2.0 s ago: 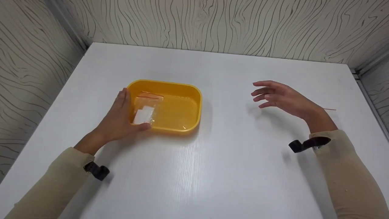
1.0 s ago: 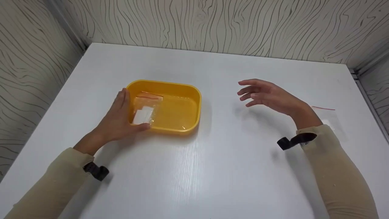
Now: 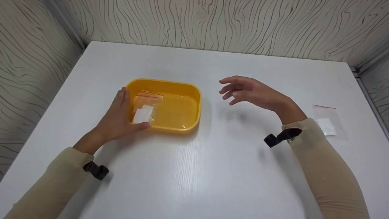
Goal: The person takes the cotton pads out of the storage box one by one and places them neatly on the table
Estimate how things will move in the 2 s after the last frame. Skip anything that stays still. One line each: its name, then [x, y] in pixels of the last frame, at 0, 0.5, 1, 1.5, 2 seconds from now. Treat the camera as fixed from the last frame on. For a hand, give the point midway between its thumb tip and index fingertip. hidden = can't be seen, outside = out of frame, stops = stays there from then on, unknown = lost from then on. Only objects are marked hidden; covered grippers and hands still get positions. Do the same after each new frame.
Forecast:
right hand: [231, 95] [224, 94] [213, 93] [204, 92] [194, 93]

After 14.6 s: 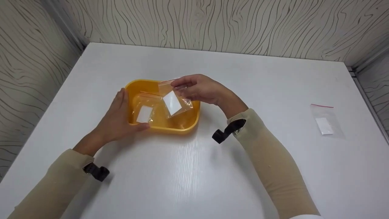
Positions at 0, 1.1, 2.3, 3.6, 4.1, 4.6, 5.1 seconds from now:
clear zip bag with white cotton pad: [174, 99] [191, 98] [211, 97] [234, 99] [243, 99] [252, 100] [260, 101]
right hand: [180, 96] [198, 96] [218, 97] [241, 97] [249, 98] [259, 99] [268, 100]

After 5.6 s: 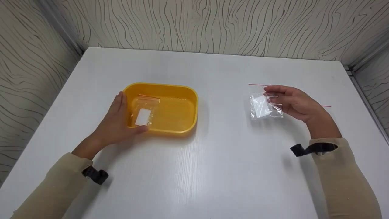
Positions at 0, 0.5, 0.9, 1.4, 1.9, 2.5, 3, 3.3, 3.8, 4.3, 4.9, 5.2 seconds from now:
clear zip bag with white cotton pad: [265, 102] [274, 105] [281, 107] [288, 110] [294, 114] [299, 118] [298, 119] [298, 120] [296, 119] stops
right hand: [272, 101] [281, 104] [289, 105] [296, 109] [302, 114] [303, 118] [301, 118] [302, 117] [304, 116] [308, 116] [311, 112] [311, 112]

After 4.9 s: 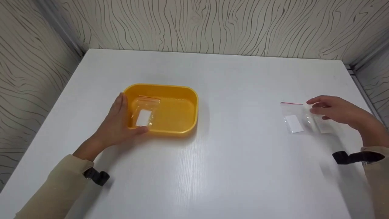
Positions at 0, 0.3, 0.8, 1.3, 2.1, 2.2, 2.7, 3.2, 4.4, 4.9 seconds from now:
right hand: [313, 112] [312, 111] [305, 111] [297, 109] [301, 109] [301, 110] [298, 111] [295, 108] [272, 100] [262, 99]

